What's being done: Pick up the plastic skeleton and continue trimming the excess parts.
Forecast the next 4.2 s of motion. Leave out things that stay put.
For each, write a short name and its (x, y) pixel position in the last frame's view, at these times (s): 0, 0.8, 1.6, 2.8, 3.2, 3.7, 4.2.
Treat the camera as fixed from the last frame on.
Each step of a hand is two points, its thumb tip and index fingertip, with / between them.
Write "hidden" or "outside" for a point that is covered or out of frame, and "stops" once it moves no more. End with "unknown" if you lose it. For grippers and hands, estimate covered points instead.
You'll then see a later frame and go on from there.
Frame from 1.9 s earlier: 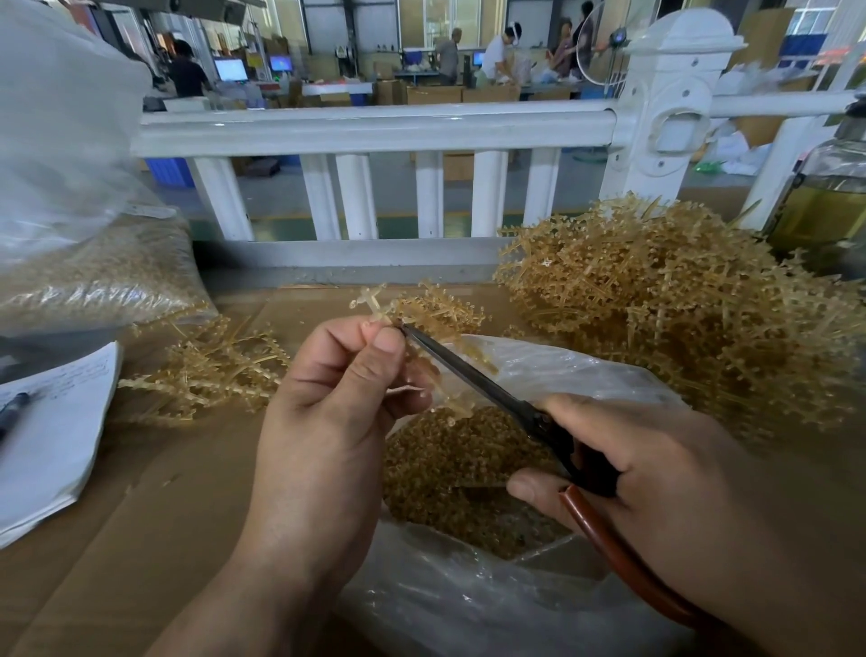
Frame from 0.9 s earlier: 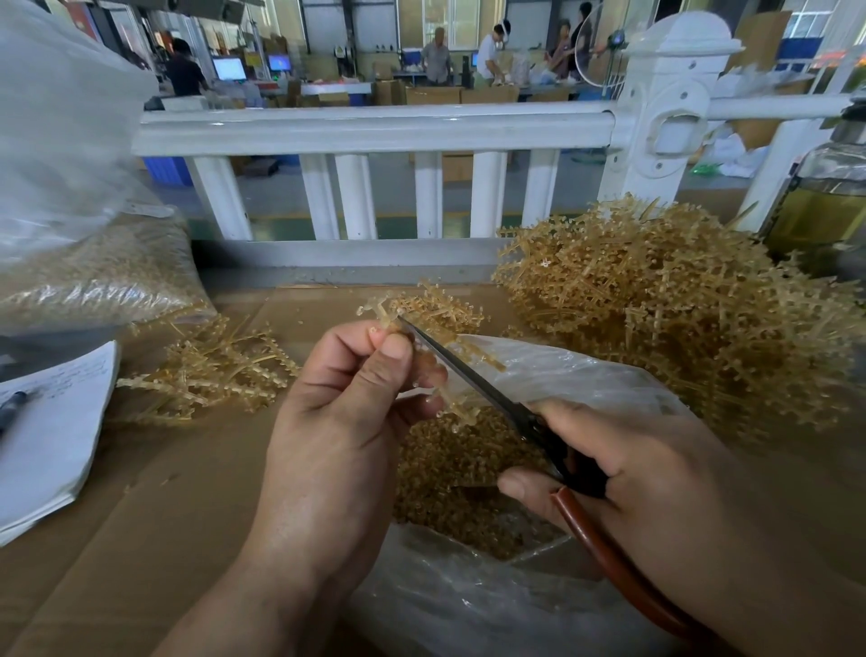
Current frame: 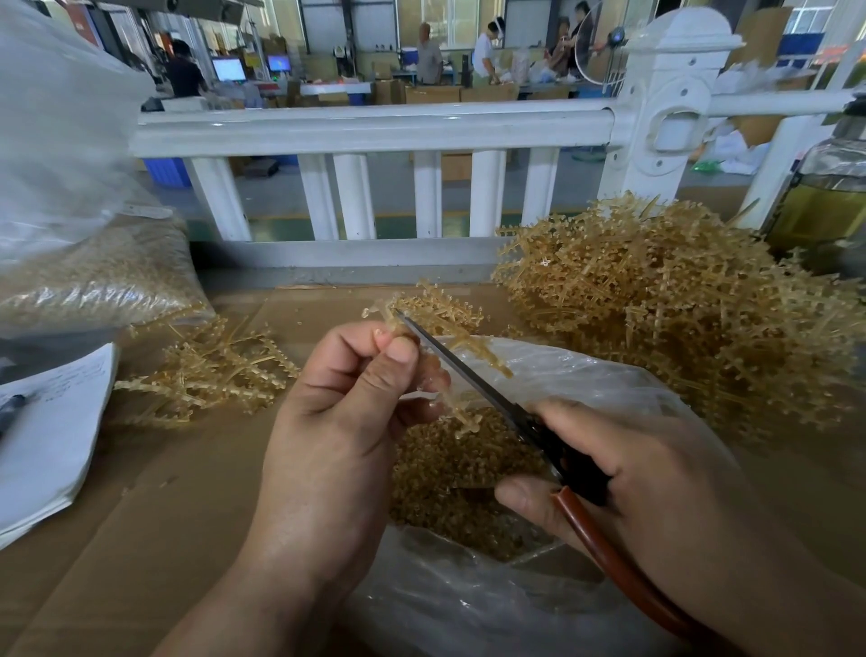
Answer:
amber branched plastic skeleton: (434, 367) (442, 370) (436, 383) (428, 385) (425, 386) (430, 388) (428, 402)
left hand: (407, 348)/(415, 365) (412, 354)/(421, 368) (381, 344)/(396, 364) (383, 343)/(401, 353) (375, 341)/(391, 340) (379, 342)/(393, 350) (397, 347)/(413, 364)
right hand: (503, 483)/(524, 448) (505, 478)/(529, 457) (497, 488)/(518, 458) (475, 493)/(484, 438) (485, 484)/(490, 425) (502, 504)/(509, 442) (501, 482)/(517, 437)

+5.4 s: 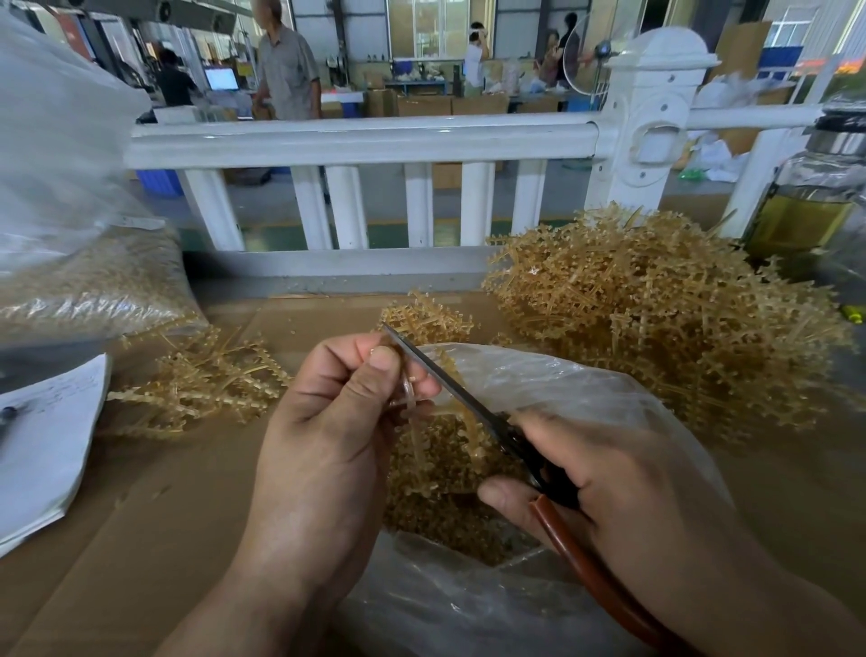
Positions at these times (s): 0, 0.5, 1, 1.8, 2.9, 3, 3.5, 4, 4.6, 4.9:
red-handled scissors: (521, 448) (545, 416) hidden hidden (578, 396) (569, 399) (541, 418) (529, 435) (533, 442) (537, 441)
amber branched plastic skeleton: (415, 404) (417, 419) hidden hidden (496, 450) (493, 447) (371, 393) (362, 399) (381, 408) (381, 408)
right hand: (490, 480)/(504, 459) (496, 456)/(497, 425) unknown

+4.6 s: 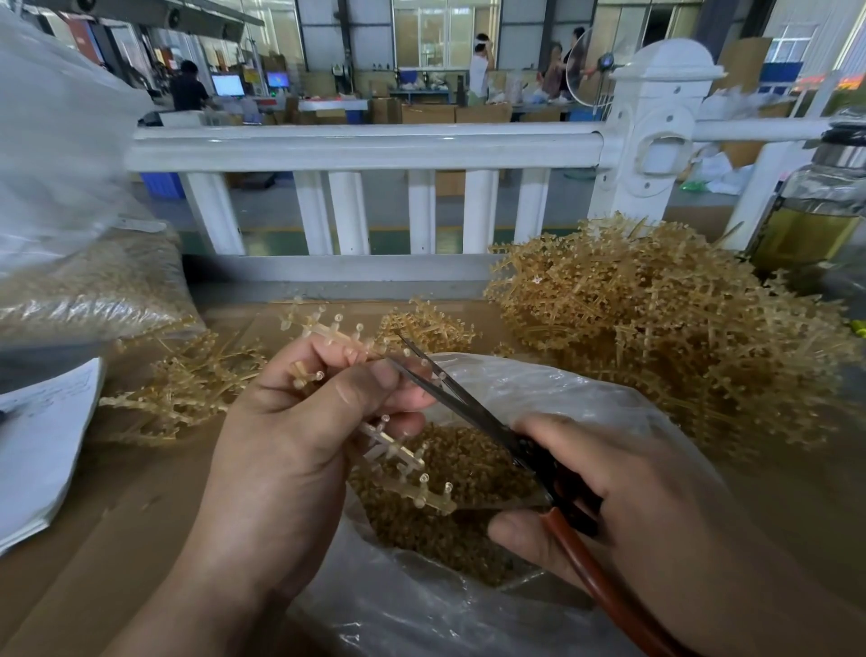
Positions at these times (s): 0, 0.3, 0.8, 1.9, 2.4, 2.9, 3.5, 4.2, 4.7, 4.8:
left hand: (392, 377)/(369, 368) (393, 374)/(378, 368) (395, 378)/(376, 374) (390, 376)/(380, 373) (391, 375)/(378, 373) (389, 375)/(372, 376) (392, 379)/(379, 382) (400, 387)/(390, 390) stops
right hand: (500, 549)/(500, 421) (490, 538)/(495, 433) (498, 527)/(508, 451) (502, 523)/(529, 470) (505, 518)/(521, 467) (507, 513)/(525, 472) (509, 506)/(532, 477) (505, 508)/(531, 475) (514, 509)/(538, 475) (516, 509)/(538, 477)

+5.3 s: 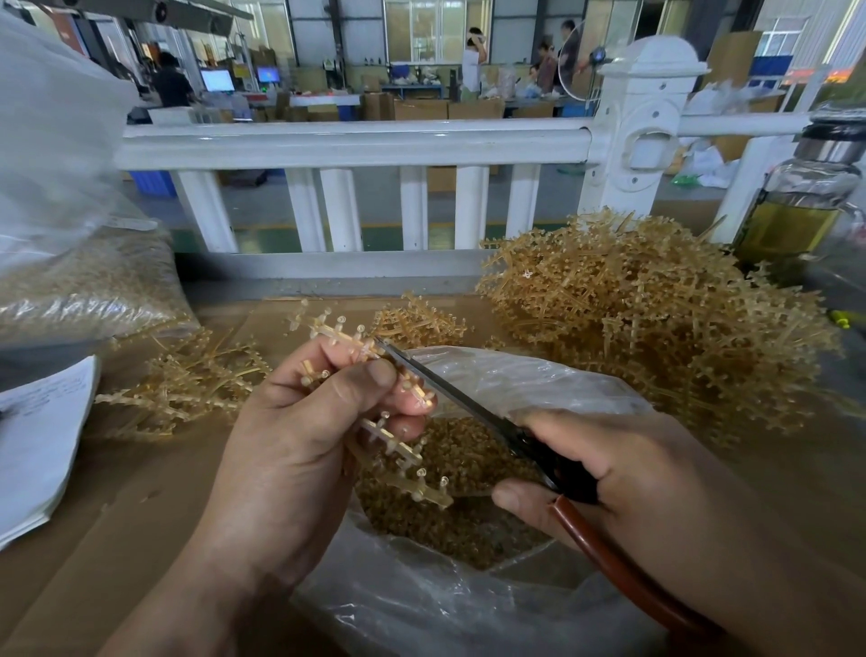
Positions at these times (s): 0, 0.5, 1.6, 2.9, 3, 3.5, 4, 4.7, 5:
amber branched plastic skeleton: (374, 417) (379, 427) (379, 424) (400, 436) (402, 436) (405, 435) (408, 433) (409, 434) (404, 438)
left hand: (394, 377)/(382, 383) (398, 388)/(393, 389) (402, 384)/(388, 385) (425, 395)/(405, 382) (428, 393)/(409, 383) (410, 373)/(405, 386) stops
right hand: (499, 491)/(528, 465) (490, 503)/(514, 458) (492, 492)/(517, 463) (487, 499)/(477, 417) (488, 496)/(480, 430) (491, 489)/(490, 436) (494, 489)/(495, 446) (496, 482)/(513, 460) (499, 480)/(514, 458)

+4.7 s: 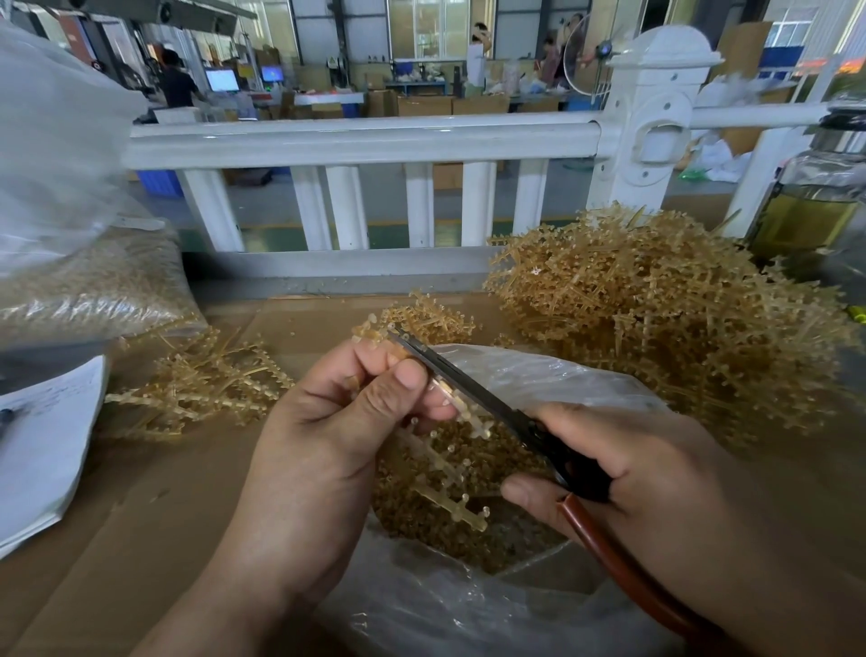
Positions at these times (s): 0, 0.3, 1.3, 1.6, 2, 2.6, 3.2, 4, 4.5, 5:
amber branched plastic skeleton: (419, 435) (414, 439) (402, 440) (408, 443) (410, 444) (413, 447) (412, 452) (424, 446) (438, 450) (437, 449)
left hand: (423, 374)/(414, 386) (422, 375)/(415, 389) (384, 354)/(394, 377) (396, 368)/(390, 369) (409, 367)/(401, 365) (407, 375)/(404, 378) (397, 354)/(393, 368) (391, 358)/(406, 383) (395, 362)/(414, 389) (397, 364)/(414, 391)
right hand: (509, 484)/(525, 460) (512, 482)/(527, 459) (503, 485)/(534, 461) (502, 484)/(531, 458) (500, 486)/(523, 452) (499, 476)/(531, 460) (501, 490)/(523, 473) (500, 484)/(519, 451) (497, 492)/(507, 432) (502, 483)/(514, 452)

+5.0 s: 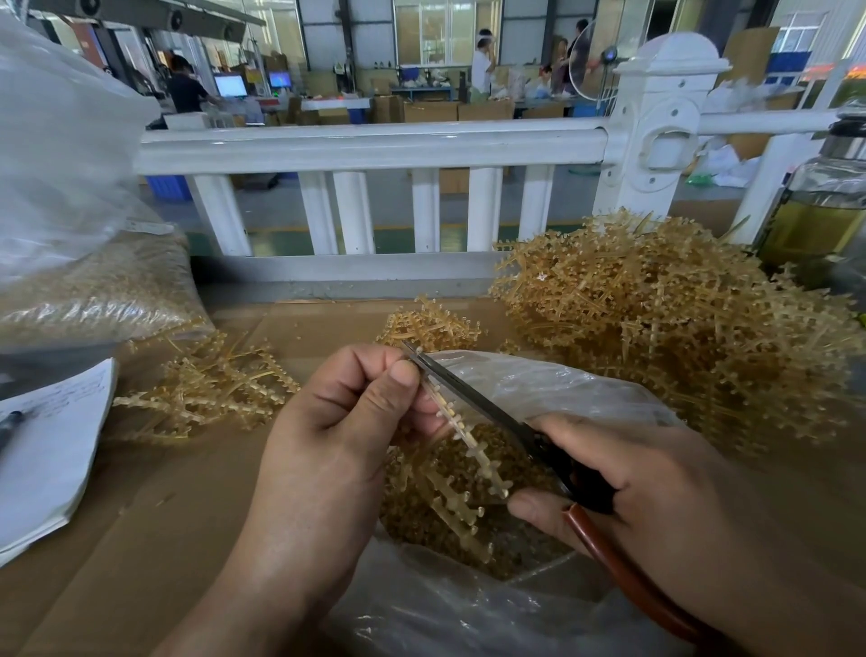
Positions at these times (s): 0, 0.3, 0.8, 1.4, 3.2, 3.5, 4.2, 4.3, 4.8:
red-handled scissors: (552, 455) (552, 457) (545, 459) (546, 461) hidden hidden (567, 435) (567, 437) (561, 449)
amber branched plastic skeleton: (445, 458) (446, 455) (446, 457) (453, 462) (549, 413) (483, 388) (358, 341) (350, 336) (359, 333)
left hand: (406, 371)/(423, 399) (406, 371)/(423, 402) (407, 366)/(420, 395) (403, 367)/(423, 397) (499, 426)/(514, 408) (550, 456)/(568, 431) (389, 365)/(385, 362) (378, 361)/(371, 359) (372, 354)/(373, 360)

